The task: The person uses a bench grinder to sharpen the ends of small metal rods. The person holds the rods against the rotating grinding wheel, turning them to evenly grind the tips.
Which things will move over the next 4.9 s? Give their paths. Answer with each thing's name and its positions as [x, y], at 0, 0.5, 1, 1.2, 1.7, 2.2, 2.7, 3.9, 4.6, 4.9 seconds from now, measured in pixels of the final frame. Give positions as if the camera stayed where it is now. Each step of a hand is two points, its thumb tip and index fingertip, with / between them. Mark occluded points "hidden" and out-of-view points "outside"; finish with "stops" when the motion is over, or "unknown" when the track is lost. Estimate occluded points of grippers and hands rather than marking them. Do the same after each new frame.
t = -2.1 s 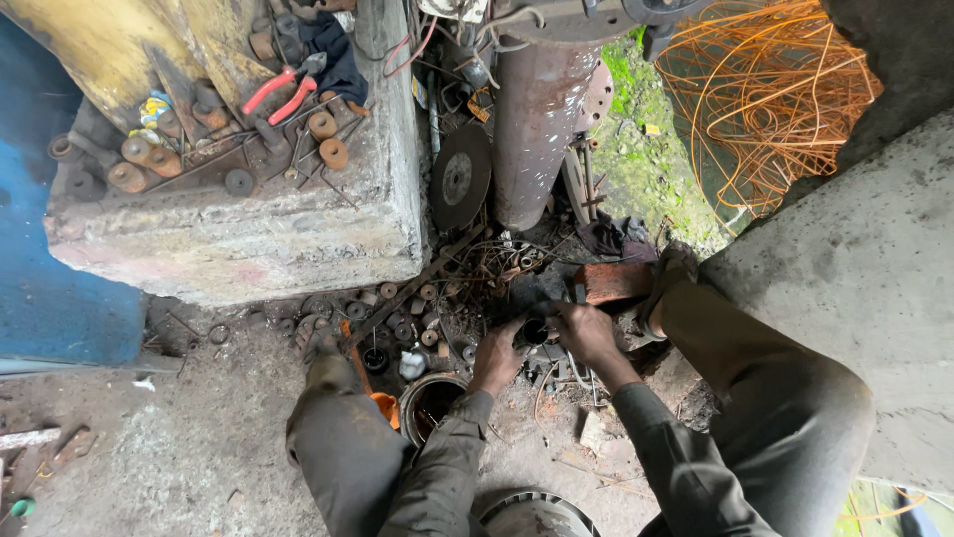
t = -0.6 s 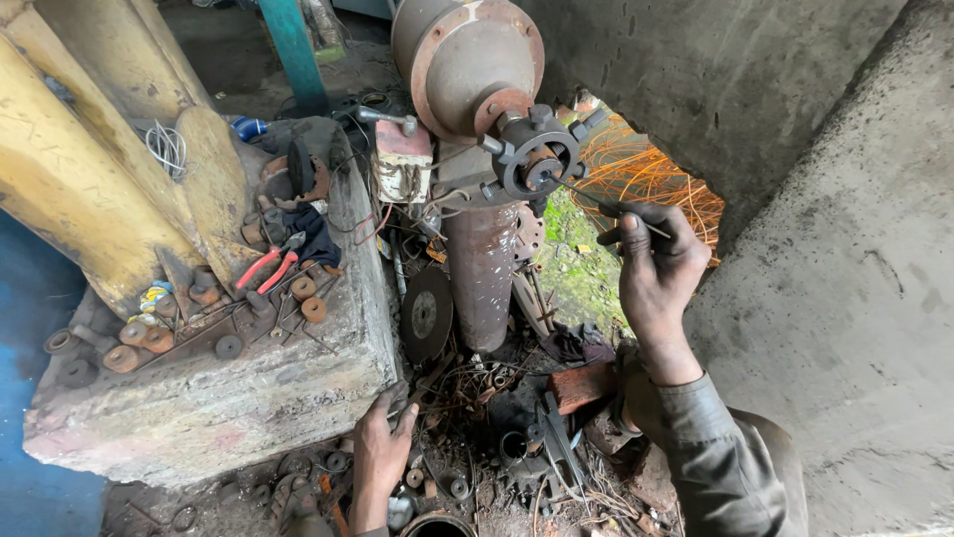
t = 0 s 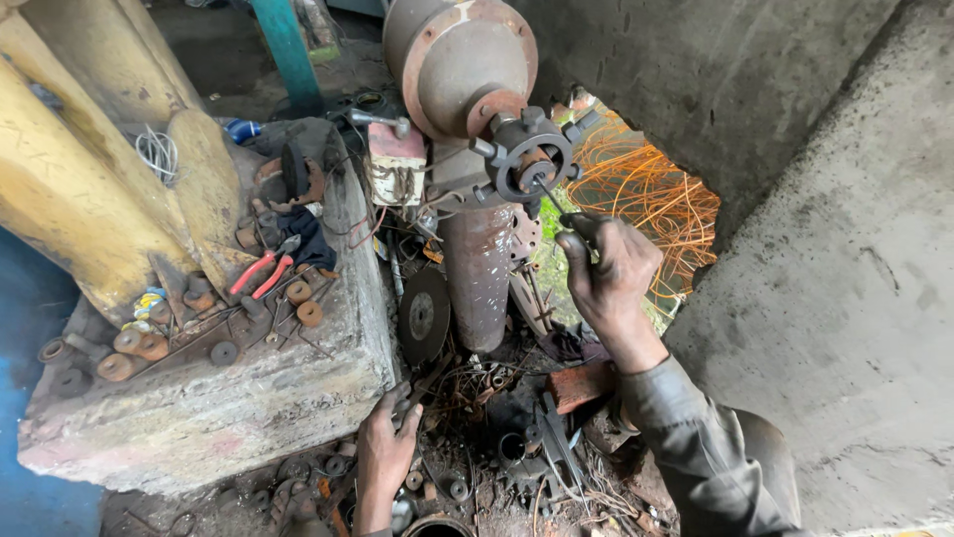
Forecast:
thin metal rod tool with dark handle: [568, 219] [567, 228] [655, 305] [649, 320] [650, 338] [657, 340] [631, 308] [557, 250] [553, 255] [547, 247]
grey metal switch lever: [377, 119] [377, 119] [377, 119] [377, 119] [347, 104] [358, 107] [374, 104] stops
left hand: [418, 411]/[404, 386] [417, 411]/[403, 387] [370, 244]/[355, 225] [342, 124]/[327, 114] [334, 101]/[340, 119] [328, 104]/[322, 99] [292, 138]/[290, 137] [542, 262]/[564, 209] [536, 245]/[552, 211] [536, 237]/[548, 208]
right hand: [562, 239]/[583, 238] [561, 247]/[565, 233] [669, 317]/[664, 306] [667, 328]/[659, 322] [683, 347]/[672, 342] [679, 346]/[669, 340] [645, 326]/[639, 312] [560, 267]/[566, 253] [547, 261]/[555, 247] [548, 251]/[553, 240]

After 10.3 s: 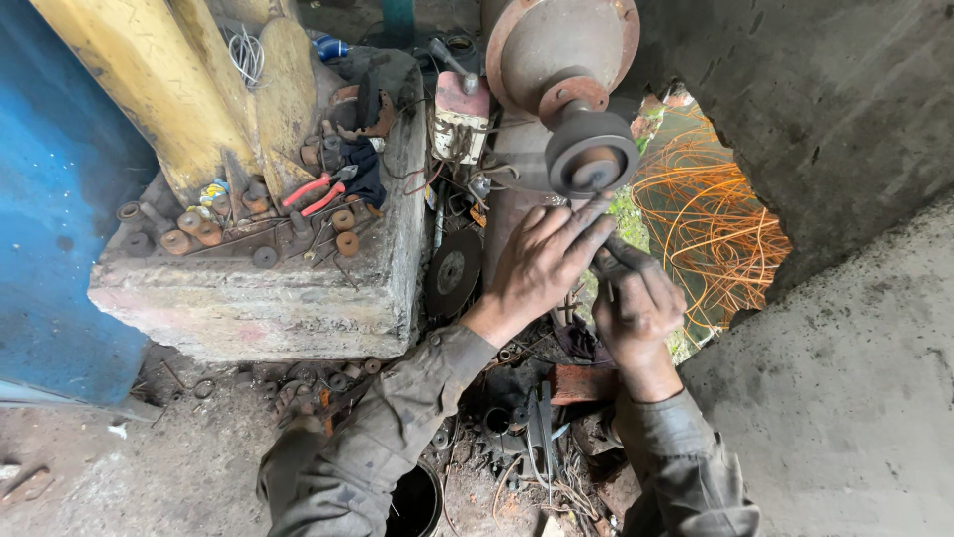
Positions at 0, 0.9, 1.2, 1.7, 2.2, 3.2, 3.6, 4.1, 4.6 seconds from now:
left hand: [584, 245]/[605, 216] [598, 236]/[621, 206] [603, 236]/[621, 210] stops
right hand: [601, 255]/[603, 259] [620, 251]/[622, 250] [621, 262]/[621, 253] stops

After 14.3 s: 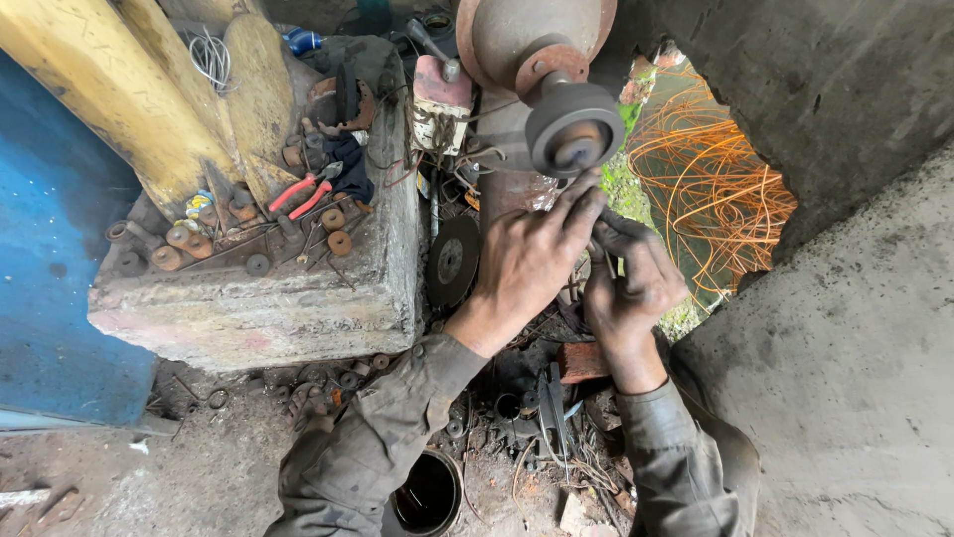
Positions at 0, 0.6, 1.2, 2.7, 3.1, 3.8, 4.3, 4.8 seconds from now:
left hand: [573, 225]/[593, 191] [571, 217]/[594, 182] [575, 222]/[596, 182] [377, 425]/[374, 395] [384, 420]/[379, 389] [391, 411]/[385, 381] [439, 337]/[434, 304] unknown
right hand: [599, 233]/[603, 233] [597, 229]/[600, 223] [595, 228]/[600, 230] [290, 492]/[287, 495] [329, 449]/[327, 451] [423, 341]/[422, 341] [429, 326]/[427, 326] [484, 212]/[484, 212]

